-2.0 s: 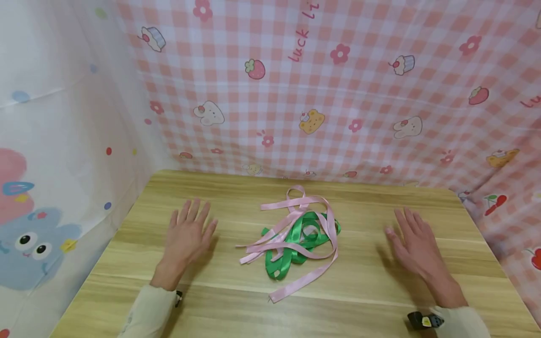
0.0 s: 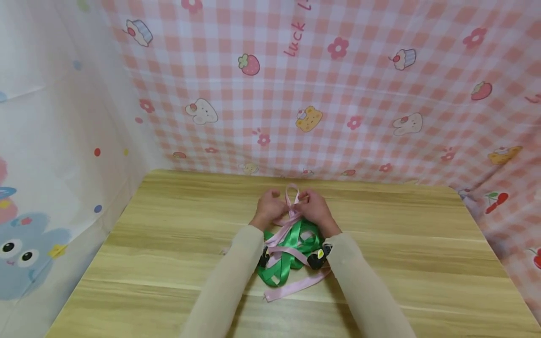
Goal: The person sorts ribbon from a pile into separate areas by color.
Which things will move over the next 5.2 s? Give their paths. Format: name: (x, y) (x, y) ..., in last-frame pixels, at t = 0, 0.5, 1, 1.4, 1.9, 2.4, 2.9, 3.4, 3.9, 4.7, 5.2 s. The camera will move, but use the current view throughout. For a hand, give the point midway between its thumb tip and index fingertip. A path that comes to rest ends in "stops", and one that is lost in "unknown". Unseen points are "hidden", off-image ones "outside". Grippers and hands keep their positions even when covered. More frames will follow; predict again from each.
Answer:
pink satin ribbon: (296, 207) (290, 201) (293, 198) (317, 188) (316, 196) (307, 211) (299, 213) (297, 210) (297, 197) stops
left hand: (282, 199) (287, 187) (285, 185) (260, 178) (222, 188) (195, 196) (184, 197) (187, 195) (198, 188) (202, 187) (196, 185)
right hand: (294, 201) (298, 189) (295, 193) (318, 183) (358, 193) (394, 206) (404, 211) (405, 211) (393, 199) (384, 197) (388, 197)

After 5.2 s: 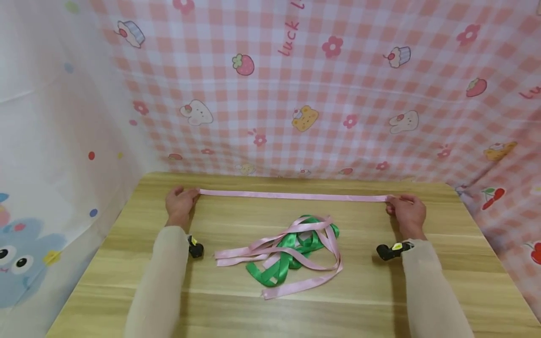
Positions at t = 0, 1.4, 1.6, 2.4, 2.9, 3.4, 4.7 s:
pink satin ribbon: (303, 226) (305, 235) (305, 228) (299, 219) (291, 219) (290, 218) (299, 228)
left hand: (193, 187) (295, 227) (294, 220) (284, 211) (251, 208) (214, 210) (180, 213)
right hand: (386, 195) (308, 229) (312, 222) (314, 212) (335, 212) (367, 213) (416, 225)

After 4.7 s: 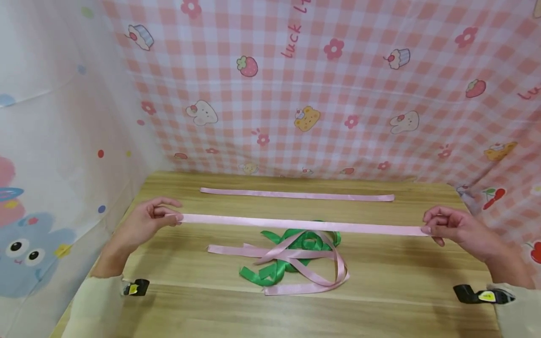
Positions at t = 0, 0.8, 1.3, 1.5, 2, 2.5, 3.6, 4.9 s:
pink satin ribbon: (301, 224) (299, 212) (294, 205) (294, 204) stops
pink satin ribbon: (336, 253) (336, 253) (336, 253) (336, 253) (336, 253) (336, 253) (336, 253) (282, 247)
left hand: (185, 210) (190, 200) (193, 195) (195, 194) (199, 191) (200, 191) (220, 196) (276, 226)
right hand: (416, 223) (403, 211) (392, 204) (390, 202) (389, 200) (390, 198) (365, 213) (280, 237)

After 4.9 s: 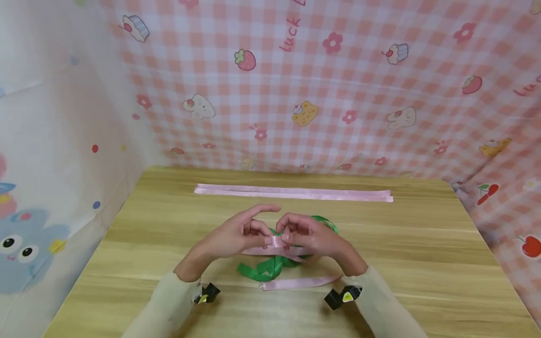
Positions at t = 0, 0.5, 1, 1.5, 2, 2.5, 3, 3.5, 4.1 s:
pink satin ribbon: (280, 242) (300, 236) (315, 226) (304, 228) (301, 229) (300, 229) (299, 215) (293, 205) (294, 201)
left hand: (274, 221) (244, 222) (207, 215) (180, 214) (171, 212) (170, 211) (187, 202) (193, 194) (199, 192)
right hand: (278, 233) (312, 225) (355, 220) (401, 224) (423, 226) (428, 229) (406, 213) (390, 203) (389, 201)

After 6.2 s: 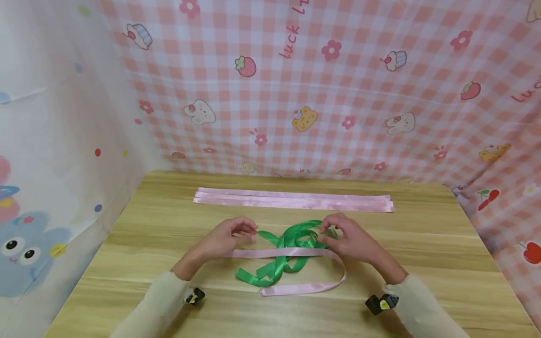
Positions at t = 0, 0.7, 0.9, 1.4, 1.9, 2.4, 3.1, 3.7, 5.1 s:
pink satin ribbon: (320, 252) (295, 257) (294, 256) (303, 245) (313, 234) (305, 229) (297, 229) (295, 224) (292, 209)
left hand: (254, 230) (274, 247) (272, 249) (267, 234) (236, 226) (201, 218) (187, 214) (185, 214) (193, 197)
right hand: (317, 234) (290, 249) (290, 248) (299, 241) (322, 227) (353, 222) (386, 222) (397, 219) (381, 208)

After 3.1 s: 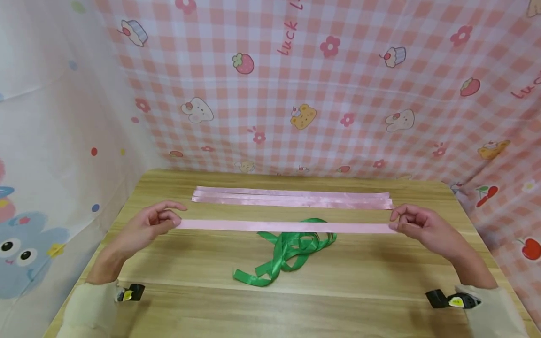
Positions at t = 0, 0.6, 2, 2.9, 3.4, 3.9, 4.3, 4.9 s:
pink satin ribbon: (296, 227) (294, 223) (291, 208) stops
left hand: (185, 214) (184, 214) (192, 196) (194, 197) (194, 196) (196, 194) (262, 211) (283, 230)
right hand: (386, 220) (396, 217) (380, 206) (382, 206) (383, 206) (380, 204) (324, 212) (314, 226)

